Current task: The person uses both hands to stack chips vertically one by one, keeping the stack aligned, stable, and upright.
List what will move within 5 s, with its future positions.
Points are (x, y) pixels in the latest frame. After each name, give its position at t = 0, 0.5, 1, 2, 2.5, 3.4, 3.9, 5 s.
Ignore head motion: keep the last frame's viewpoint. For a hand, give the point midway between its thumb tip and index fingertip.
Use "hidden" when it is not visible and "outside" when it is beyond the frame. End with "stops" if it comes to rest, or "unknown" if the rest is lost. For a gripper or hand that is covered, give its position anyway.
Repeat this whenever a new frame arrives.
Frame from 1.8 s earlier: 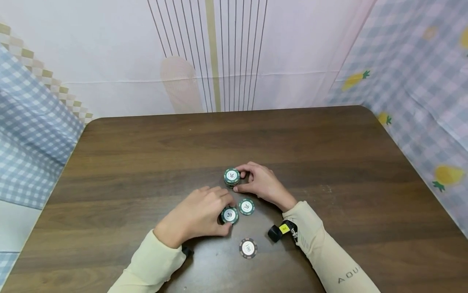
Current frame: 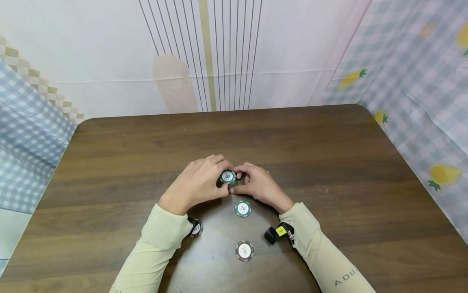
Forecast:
brown poker chip: (196, 229) (196, 229) (196, 229) (194, 228) (194, 229) (198, 215) (205, 201) (228, 175)
left hand: (230, 177) (230, 177) (225, 173) (202, 220) (197, 229) (199, 215) (207, 203) (230, 177)

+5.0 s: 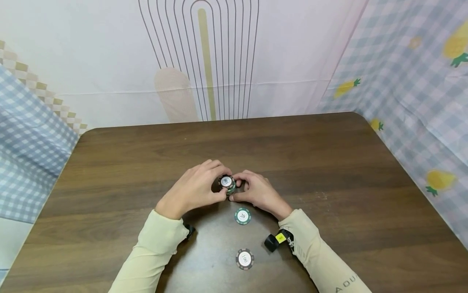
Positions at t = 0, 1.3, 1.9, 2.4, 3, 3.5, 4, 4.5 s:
green poker chip: (243, 216) (243, 216) (243, 216) (243, 216) (244, 218) (240, 222) (231, 207) (225, 189)
left hand: (229, 183) (232, 182) (236, 196) (242, 218) (245, 217) (239, 224) (233, 208) (227, 191)

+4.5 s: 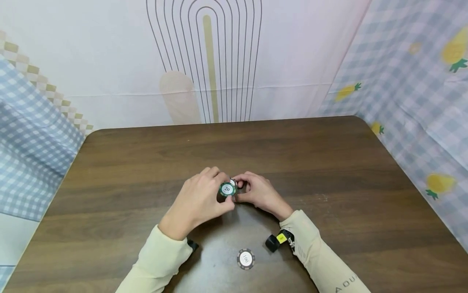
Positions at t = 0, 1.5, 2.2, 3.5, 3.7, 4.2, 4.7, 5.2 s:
brown poker chip: (246, 259) (246, 259) (246, 259) (246, 259) (247, 259) (245, 252) (230, 214) (224, 189)
left hand: (229, 191) (232, 183) (233, 197) (248, 259) (246, 259) (241, 251) (232, 214) (227, 191)

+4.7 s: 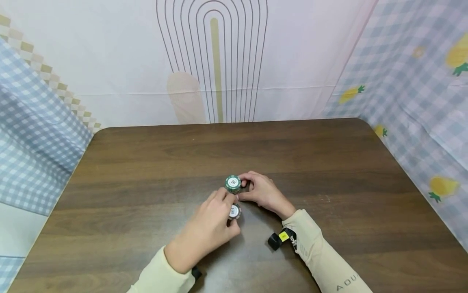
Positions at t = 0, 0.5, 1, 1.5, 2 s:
brown poker chip: (233, 212) (228, 188) (233, 181) stops
left hand: (235, 212) (231, 190) (237, 184) stops

